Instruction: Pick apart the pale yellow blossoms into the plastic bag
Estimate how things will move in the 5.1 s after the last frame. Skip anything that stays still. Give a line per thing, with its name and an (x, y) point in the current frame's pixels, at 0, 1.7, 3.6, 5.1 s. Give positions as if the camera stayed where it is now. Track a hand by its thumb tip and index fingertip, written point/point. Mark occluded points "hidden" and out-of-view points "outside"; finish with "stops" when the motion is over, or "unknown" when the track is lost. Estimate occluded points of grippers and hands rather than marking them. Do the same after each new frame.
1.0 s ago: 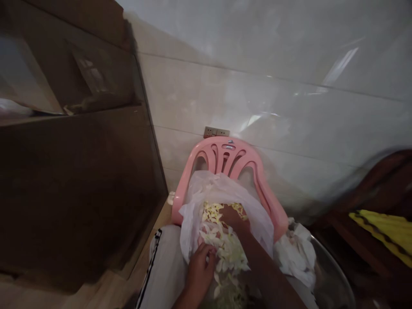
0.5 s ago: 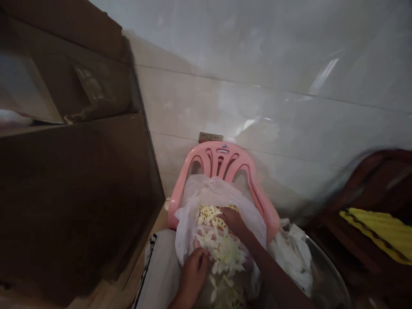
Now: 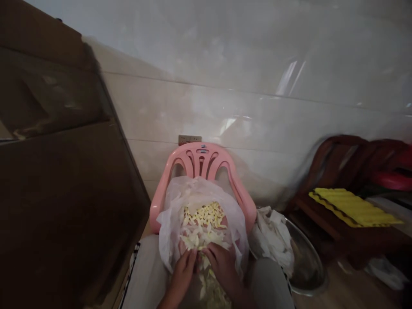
pale yellow blossom: (200, 251) (214, 303) (207, 270) (207, 277)
left hand: (197, 249)/(199, 257) (203, 294)/(214, 290) (210, 264)/(202, 275) (213, 268)/(203, 281)
right hand: (203, 248)/(207, 258) (210, 278)/(214, 291) (208, 271)/(205, 280) (224, 261)/(223, 265)

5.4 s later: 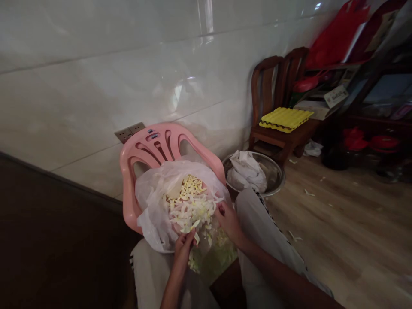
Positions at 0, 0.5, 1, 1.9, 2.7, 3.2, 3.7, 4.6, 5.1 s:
right hand: (216, 209)/(216, 212) (198, 233)/(198, 239) (199, 234)/(199, 237) (214, 210)/(213, 212) (199, 232)/(199, 238) (198, 232)/(197, 237) (197, 231)/(199, 235) (215, 209)/(216, 211) (197, 231)/(200, 237)

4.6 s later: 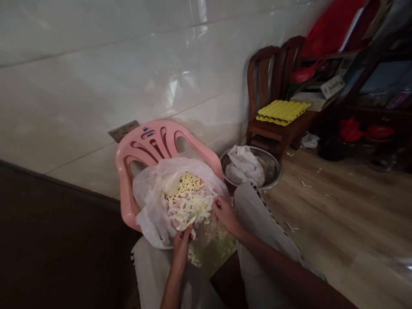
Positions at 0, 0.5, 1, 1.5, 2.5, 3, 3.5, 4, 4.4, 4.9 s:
right hand: (213, 204)/(213, 207) (195, 227)/(199, 233) (195, 228)/(198, 233) (200, 231)/(200, 233) (195, 230)/(196, 237) (194, 227)/(196, 235) (196, 231)/(196, 232) (205, 214)/(207, 216) (211, 206)/(211, 207) (196, 226)/(199, 232)

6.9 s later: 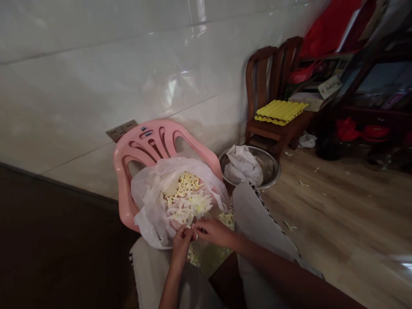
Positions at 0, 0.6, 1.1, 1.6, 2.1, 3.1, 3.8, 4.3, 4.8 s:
pale yellow blossom: (194, 231) (196, 234) (186, 230) (191, 227) (190, 225) (197, 227) (188, 230) (184, 229) (188, 228)
left hand: (195, 225)/(193, 233) (199, 226)/(198, 234) (186, 223)/(187, 230) (192, 223)/(191, 232) (191, 223)/(190, 234) (199, 225)/(198, 234) (197, 226)/(196, 233) unknown
right hand: (197, 232)/(197, 235) (208, 210)/(209, 213) (206, 205)/(203, 206) (194, 229)/(192, 236) (193, 227)/(192, 235) (202, 218)/(204, 225) (215, 195)/(213, 202) (194, 230)/(193, 235) (197, 232)/(196, 235)

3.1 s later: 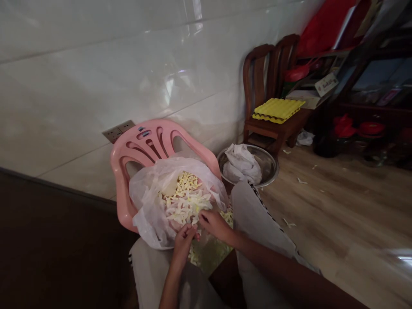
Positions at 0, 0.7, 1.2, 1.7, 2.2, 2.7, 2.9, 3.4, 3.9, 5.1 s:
pale yellow blossom: (196, 227) (187, 230) (183, 230) (187, 228) (188, 223) (188, 223) (189, 223) (192, 223) hidden hidden
right hand: (201, 218)/(203, 224) (214, 195)/(212, 201) (192, 230)/(192, 234) (196, 232)/(195, 235) (211, 201)/(212, 204) (195, 232)/(194, 236) (196, 230)/(197, 235) (201, 220)/(200, 224) (209, 201)/(210, 208) (187, 225)/(193, 231)

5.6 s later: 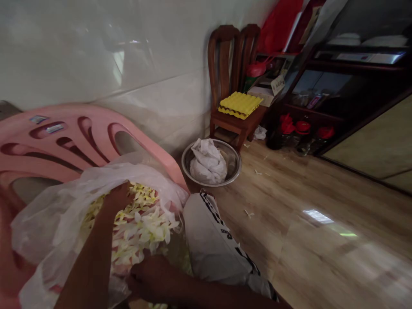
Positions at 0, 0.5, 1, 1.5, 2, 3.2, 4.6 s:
pale yellow blossom: hidden hidden (113, 190) (108, 230) (133, 273) (152, 274) (163, 266)
right hand: (127, 283)/(137, 285) (126, 282)/(136, 284) (131, 280)/(141, 279) (136, 279)/(139, 282) (133, 285)/(135, 287) (152, 266)/(160, 268) (152, 282)/(158, 281)

